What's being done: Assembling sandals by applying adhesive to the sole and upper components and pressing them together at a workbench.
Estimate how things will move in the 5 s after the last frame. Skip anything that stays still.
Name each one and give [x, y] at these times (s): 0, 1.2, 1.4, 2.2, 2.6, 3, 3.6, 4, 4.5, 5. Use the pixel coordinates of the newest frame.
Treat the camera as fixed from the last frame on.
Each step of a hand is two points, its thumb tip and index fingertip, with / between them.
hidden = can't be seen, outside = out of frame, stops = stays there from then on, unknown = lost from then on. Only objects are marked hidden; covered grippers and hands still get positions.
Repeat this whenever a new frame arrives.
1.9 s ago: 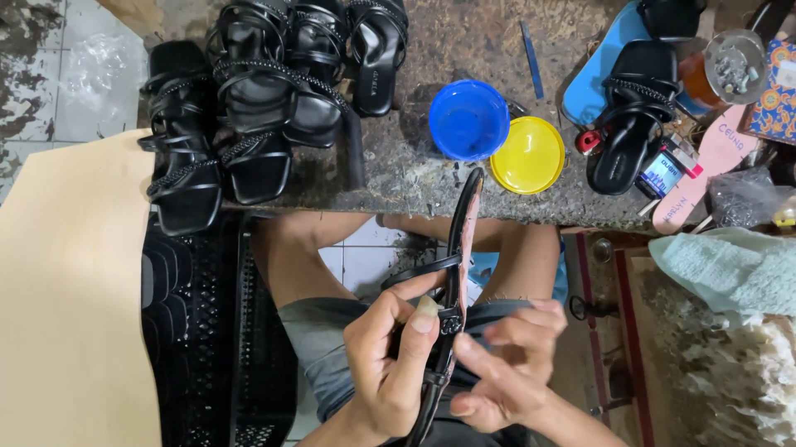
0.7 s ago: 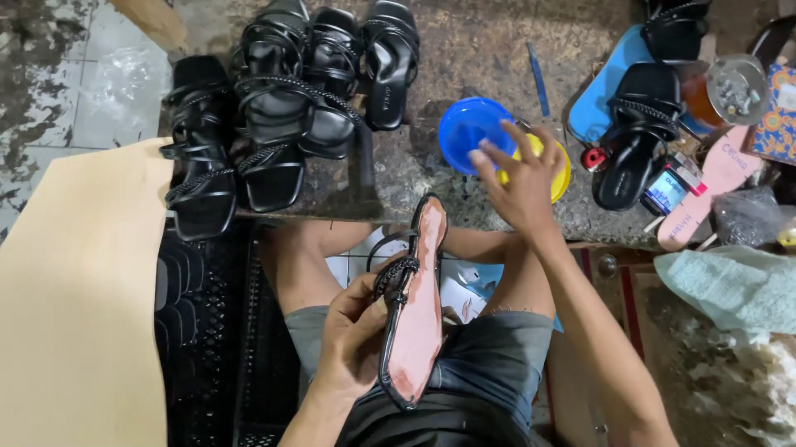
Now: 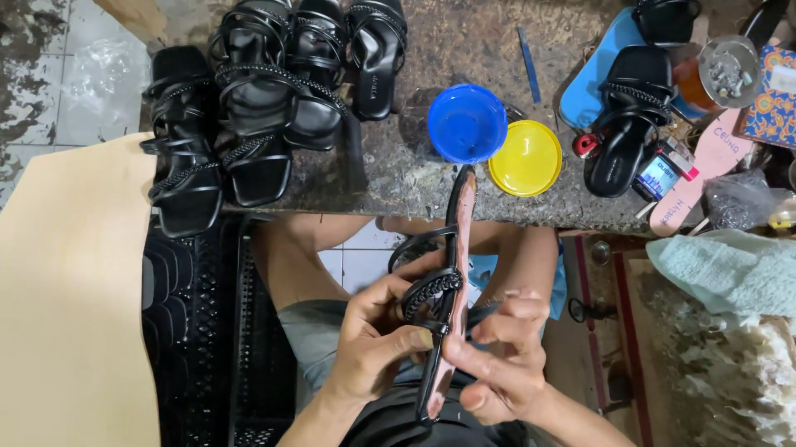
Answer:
black strappy sandal with pink underside: [448, 296] [439, 290] [437, 288] [440, 298] [446, 293] [447, 293] [367, 278] [406, 278] [413, 288] [407, 317]
left hand: [431, 334]/[426, 312] [427, 310]/[420, 298] [426, 305]/[415, 299] [422, 285]/[422, 287] [421, 319]/[420, 307] [420, 325]/[419, 307] [350, 248]/[393, 230] [383, 243]/[422, 214] [393, 251]/[422, 241] [371, 294]/[414, 273]
right hand: [477, 394]/[446, 343] [463, 435]/[435, 374] [450, 442]/[435, 368] [442, 422]/[428, 344] [466, 398]/[450, 320] [471, 388]/[466, 330] [451, 155]/[472, 130] [431, 357]/[398, 286] [399, 408]/[373, 343] [437, 361]/[431, 285]

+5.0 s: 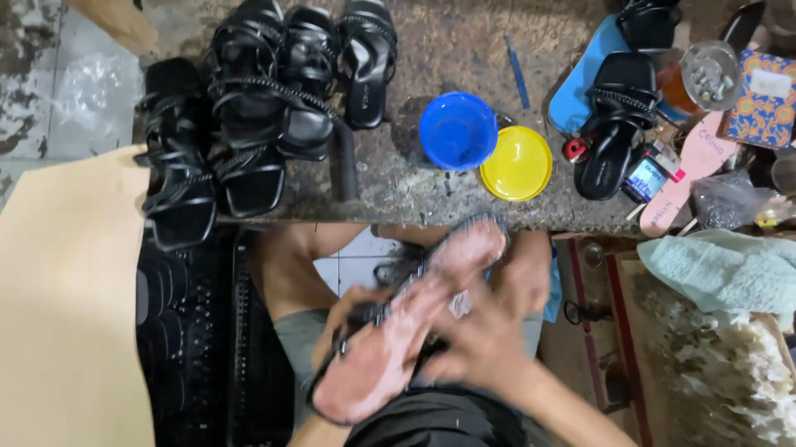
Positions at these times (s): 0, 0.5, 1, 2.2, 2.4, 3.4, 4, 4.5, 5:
black strappy sandal with pink underside: [400, 323] [394, 321] [381, 273] [393, 287] [389, 311] [466, 212] outside outside outside
left hand: [365, 301]/[407, 279] [360, 312]/[396, 293] [363, 240]/[430, 205] [352, 258]/[425, 205] [354, 273]/[421, 247] [368, 274]/[369, 233] [485, 321]/[492, 306] unknown
right hand: [431, 366]/[424, 291] [439, 332]/[442, 260] [380, 362]/[366, 315] [388, 401]/[380, 325] [424, 343]/[427, 266] [582, 253]/[597, 184] outside outside outside

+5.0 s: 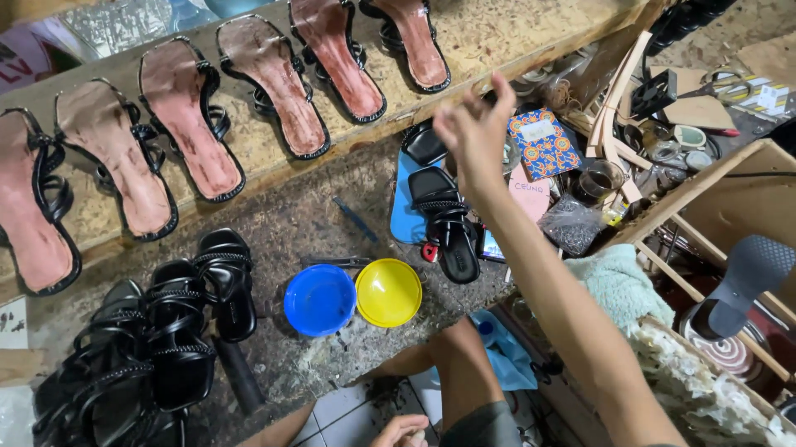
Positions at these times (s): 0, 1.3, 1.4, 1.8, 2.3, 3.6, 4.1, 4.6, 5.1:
black strappy sandal with pink underside: [444, 223] [443, 221] [441, 226] [399, 296] outside outside outside outside outside
left hand: [421, 429]/[427, 419] outside outside outside/[316, 414] outside outside outside outside outside
right hand: [450, 110]/[492, 78] [447, 279]/[471, 244] [450, 278]/[470, 245] [413, 399]/[453, 358] [314, 420]/[304, 366] outside outside outside outside

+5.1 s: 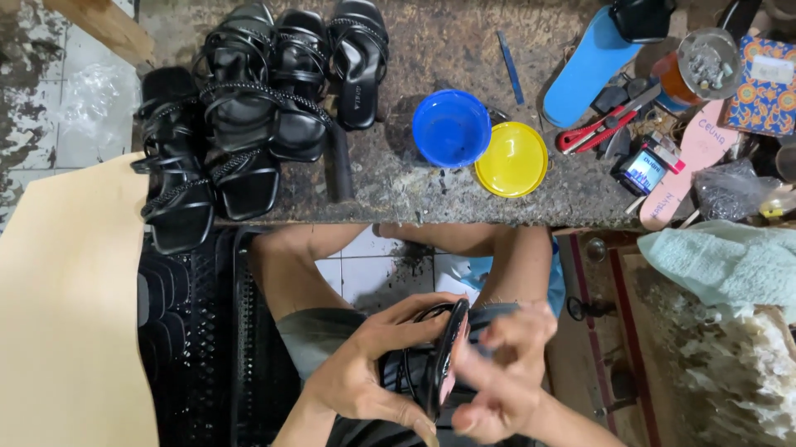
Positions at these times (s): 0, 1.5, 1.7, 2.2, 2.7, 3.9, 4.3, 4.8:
black strappy sandal with pink underside: [444, 364] [438, 368] [434, 367] [403, 351] [409, 345] [441, 373] [436, 370] [425, 364]
left hand: [426, 435]/[449, 317] [423, 418]/[451, 306] [420, 406]/[459, 298] [376, 318]/[405, 259] [391, 301]/[421, 247] [432, 355]/[461, 280] [436, 347]/[454, 278] [410, 326]/[433, 293]
right hand: [468, 422]/[454, 346] [457, 422]/[442, 356] [459, 416]/[448, 335] [431, 153]/[446, 127] [493, 269]/[462, 243] [473, 394]/[460, 331] [463, 406]/[449, 355] [489, 317]/[517, 243]

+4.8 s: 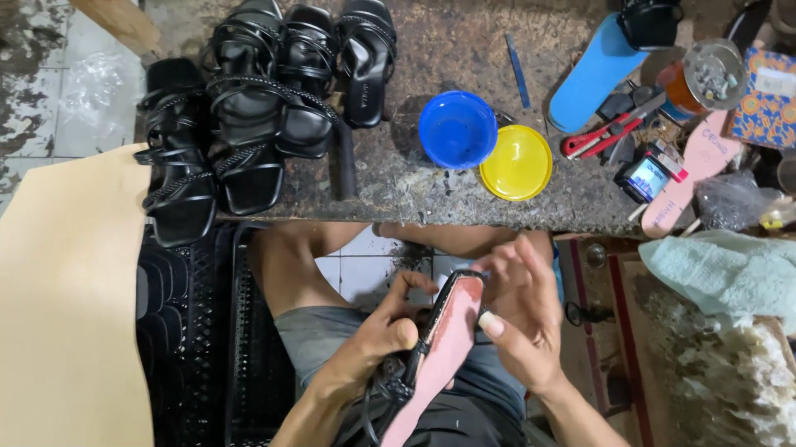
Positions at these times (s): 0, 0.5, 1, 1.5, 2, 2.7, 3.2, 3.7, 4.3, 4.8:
black strappy sandal with pink underside: [425, 366] [386, 339] [377, 331] [422, 349] [436, 353] [444, 355] [441, 351] [436, 344] [432, 340] [401, 328]
left hand: [412, 328]/[434, 295] [322, 339]/[358, 335] [344, 338]/[343, 354] [381, 366]/[427, 321] [381, 372]/[404, 339] [395, 375]/[405, 337] [406, 363]/[449, 336] [401, 351]/[447, 318] [401, 345]/[431, 310] [380, 317]/[413, 272]
right hand: [491, 319]/[520, 245] [453, 285]/[494, 201] [456, 164]/[464, 136] [469, 382]/[446, 332] [458, 434]/[438, 377] [501, 438]/[470, 357] [470, 397]/[458, 339] [453, 413]/[456, 348] [451, 397]/[450, 332] [454, 170]/[462, 139]

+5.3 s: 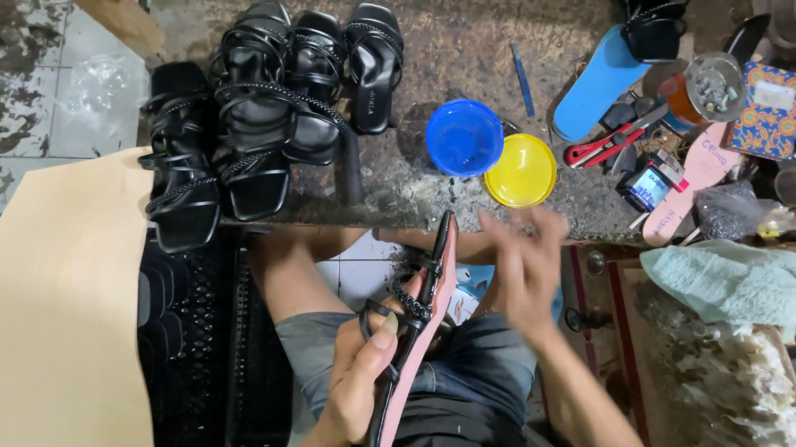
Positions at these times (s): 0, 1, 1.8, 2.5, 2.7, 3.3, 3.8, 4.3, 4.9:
black strappy sandal with pink underside: [417, 329] [463, 352] [414, 331] [449, 343] [448, 346] [461, 346] [460, 335] [466, 333] [474, 335]
left hand: [388, 329]/[433, 302] [437, 371]/[444, 402] [391, 331]/[427, 278] [420, 352]/[467, 317] [420, 357]/[464, 346] [436, 362]/[473, 321] [441, 348]/[449, 346] [427, 350]/[455, 341] [436, 357]/[468, 339]
right hand: [507, 242]/[488, 217] [502, 410]/[490, 342] [451, 168]/[457, 166] [471, 402]/[462, 336] [467, 429]/[449, 367] [485, 439]/[472, 381] [472, 400]/[463, 348] [471, 420]/[461, 362] [478, 401]/[474, 347]

